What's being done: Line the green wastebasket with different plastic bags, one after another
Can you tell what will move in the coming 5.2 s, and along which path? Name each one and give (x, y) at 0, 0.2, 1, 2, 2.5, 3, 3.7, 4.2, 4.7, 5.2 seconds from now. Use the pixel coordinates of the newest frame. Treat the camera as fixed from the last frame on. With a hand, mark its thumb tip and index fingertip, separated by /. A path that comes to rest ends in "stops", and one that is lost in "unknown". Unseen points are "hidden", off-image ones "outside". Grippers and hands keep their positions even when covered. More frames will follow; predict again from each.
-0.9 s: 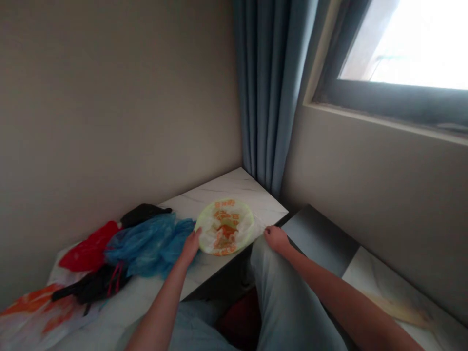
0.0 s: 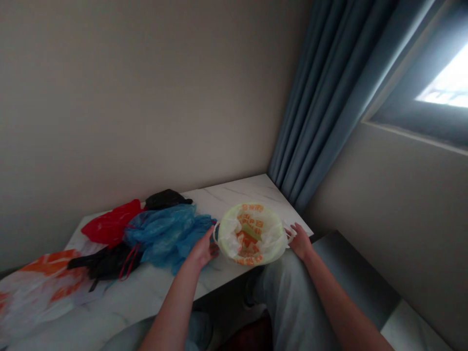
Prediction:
green wastebasket: (252, 236) (252, 238) (253, 240) (246, 250) (233, 256) (237, 247) (239, 228) stops
white plastic bag with orange print: (252, 234) (252, 236) (255, 236) (256, 241) (251, 243) (247, 239) (243, 228) (243, 228) (241, 230) (241, 230)
left hand: (215, 227)/(219, 238) (224, 232)/(222, 239) (233, 232)/(230, 234) (227, 219)/(224, 211) (227, 250)/(226, 249) unknown
right hand: (292, 223)/(282, 224) (284, 224)/(275, 229) (283, 232)/(281, 236) (291, 222)/(291, 237) unknown

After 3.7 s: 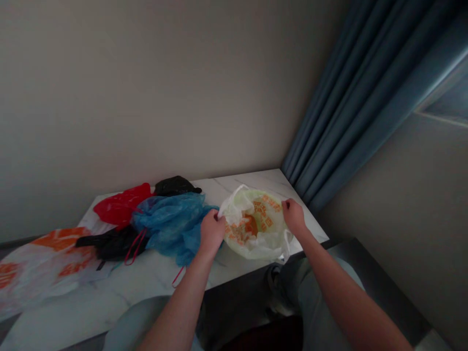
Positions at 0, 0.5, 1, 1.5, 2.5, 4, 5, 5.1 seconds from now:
white plastic bag with orange print: (254, 224) (254, 225) (253, 228) (251, 227) (255, 225) (261, 221) (245, 219) (242, 220)
left hand: (223, 218)/(224, 219) (232, 213)/(233, 212) (224, 224)/(225, 222) (229, 230)/(223, 235) (225, 215)/(222, 211) (215, 227)/(204, 237) (185, 203)/(171, 193) (175, 202)/(165, 193)
right hand: (284, 203)/(282, 206) (280, 207)/(280, 211) (287, 199)/(282, 204) (273, 205)/(274, 205) (281, 189)/(281, 197) unknown

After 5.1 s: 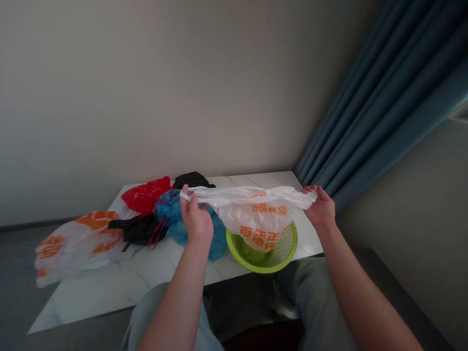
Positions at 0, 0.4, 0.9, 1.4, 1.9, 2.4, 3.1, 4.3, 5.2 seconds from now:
white plastic bag with orange print: (256, 216) (262, 226) (270, 244) (268, 244) (263, 242) (265, 242) (262, 240) (259, 225) (229, 209)
left hand: (196, 194)/(187, 185) (217, 193)/(223, 185) (267, 218)/(269, 214) (259, 214)/(261, 214) (254, 207)/(252, 211) (255, 209)/(254, 213) (252, 213)/(254, 210) (231, 202)/(232, 202) (196, 196)/(189, 194)
right hand: (318, 185)/(317, 189) (310, 189)/(297, 191) (265, 209)/(262, 206) (259, 215)/(257, 220) (260, 205)/(260, 212) (260, 206)/(260, 207) (260, 219)/(260, 207) (283, 206)/(284, 211) (295, 197)/(294, 197)

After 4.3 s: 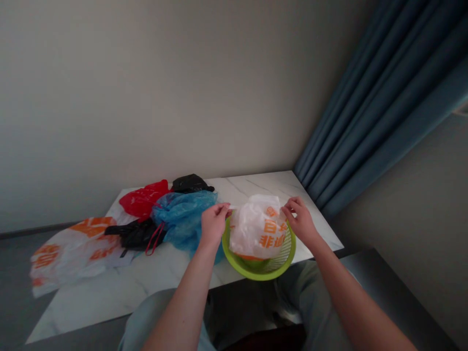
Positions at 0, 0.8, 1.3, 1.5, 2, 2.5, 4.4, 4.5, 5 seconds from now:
green wastebasket: (260, 256) (260, 256) (260, 246) (262, 245) (277, 227) stops
white plastic bag with orange print: (258, 228) hidden (47, 315) (75, 302) (102, 307) (90, 318) stops
blue plastic bag with red drawstring: (183, 209) (183, 209) (183, 209) (183, 209) (183, 209) (188, 211) outside outside outside
left hand: (229, 205)/(230, 205) (189, 203)/(182, 201) (26, 322)/(4, 312) (72, 291)/(73, 288) (130, 264)/(121, 263) (169, 218)/(167, 216) unknown
right hand: (282, 208)/(283, 213) (295, 198)/(293, 198) (282, 213)/(282, 211) (282, 215)/(280, 218) (296, 208)/(294, 210) (302, 200)/(298, 199) outside/(296, 316) outside/(269, 350) (329, 335)/(318, 343)

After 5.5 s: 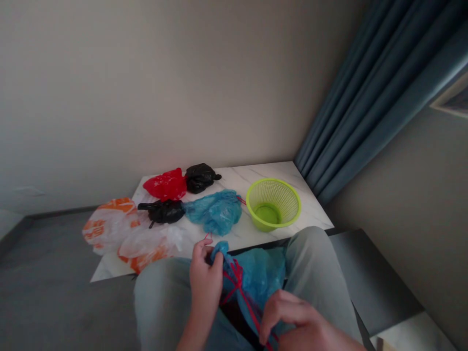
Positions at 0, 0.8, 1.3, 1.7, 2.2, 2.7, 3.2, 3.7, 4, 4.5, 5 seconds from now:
blue plastic bag with red drawstring: (252, 275) (258, 268) (256, 253) (264, 241) (279, 223) (312, 178) (279, 208) (264, 210) (270, 202) stops
left hand: (220, 251)/(216, 243) (229, 275)/(236, 256) (202, 265)/(203, 255) (199, 236)/(198, 230) (225, 96)/(235, 129) (272, 103)/(254, 112) (244, 197)/(241, 199) (243, 195)/(244, 202) (242, 182)/(241, 186) unknown
right hand: outside (292, 252)/(289, 256) (328, 234)/(322, 230) (344, 224)/(341, 224) (350, 236)/(345, 225) unknown

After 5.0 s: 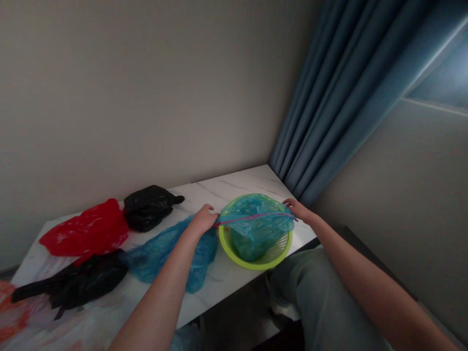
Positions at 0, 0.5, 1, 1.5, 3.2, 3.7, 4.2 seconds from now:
left hand: (219, 211)/(218, 211) (219, 238)/(222, 228) (228, 271)/(232, 274) (232, 266)/(235, 268) (217, 231)/(220, 231) (218, 261)/(220, 260) (224, 263)/(225, 260)
right hand: (286, 210)/(282, 207) (296, 234)/(295, 233) (289, 238)/(283, 233) (294, 254)/(290, 255) (285, 214)/(285, 215) (283, 211)/(283, 214) (276, 219)/(274, 217)

